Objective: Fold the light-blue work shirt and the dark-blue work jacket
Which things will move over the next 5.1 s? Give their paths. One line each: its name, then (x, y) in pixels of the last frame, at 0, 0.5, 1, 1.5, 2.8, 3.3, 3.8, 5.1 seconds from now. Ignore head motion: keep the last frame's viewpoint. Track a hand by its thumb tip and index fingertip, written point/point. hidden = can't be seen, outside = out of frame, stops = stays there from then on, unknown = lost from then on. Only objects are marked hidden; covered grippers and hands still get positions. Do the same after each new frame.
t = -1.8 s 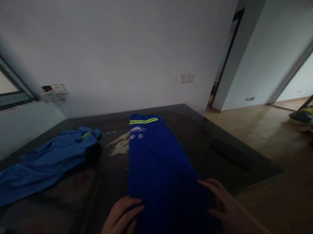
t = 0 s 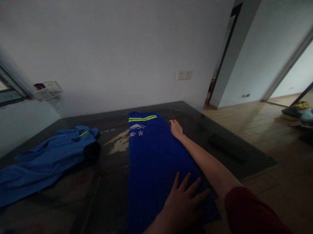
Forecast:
dark-blue work jacket: (159, 164) (159, 165) (159, 164) (162, 166) (161, 167) (160, 159) (158, 154) (156, 152)
left hand: (205, 216)/(211, 191) (206, 216)/(213, 192) (193, 204)/(198, 189) (149, 163)/(150, 152) (141, 138)/(139, 131) (144, 140)/(145, 131) (143, 136)/(145, 130) (138, 122)/(136, 120)
right hand: (171, 125)/(168, 122) (157, 136)/(159, 129) (160, 134)/(161, 129) (166, 153)/(165, 143) (169, 153)/(167, 146) (153, 128)/(154, 122) (156, 127)/(156, 123) (156, 127)/(156, 123)

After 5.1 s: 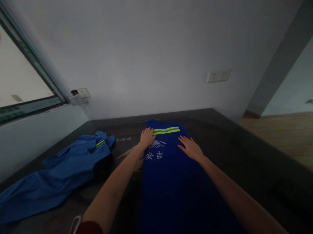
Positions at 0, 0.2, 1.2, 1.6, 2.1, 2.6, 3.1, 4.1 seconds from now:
dark-blue work jacket: (176, 181) (176, 180) (179, 188) (180, 195) (183, 202) (186, 210) (188, 216) (185, 220)
left hand: (156, 135)/(153, 131) (157, 135)/(152, 130) (156, 144)/(157, 140) (160, 160)/(159, 149) (158, 163)/(161, 153) (166, 217)/(175, 198) outside/(177, 220) outside
right hand: (178, 146)/(178, 139) (177, 146)/(178, 139) (178, 145)/(178, 138) (180, 158)/(180, 146) (186, 162)/(185, 151) (203, 205)/(193, 182) (205, 210)/(194, 186) outside

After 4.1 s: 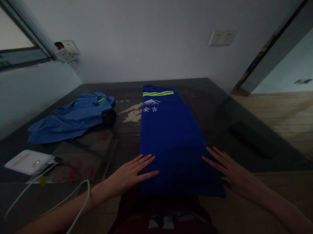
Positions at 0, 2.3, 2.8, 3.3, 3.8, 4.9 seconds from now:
left hand: (138, 173)/(157, 173) (145, 92)/(148, 97) (146, 106)/(147, 105) (145, 103)/(146, 103) (146, 105)/(144, 105) (144, 98)/(147, 97)
right hand: (224, 173)/(204, 159) (189, 87)/(187, 90) (176, 103)/(175, 107) (177, 98)/(174, 102) (174, 102)/(176, 106) (181, 99)/(182, 97)

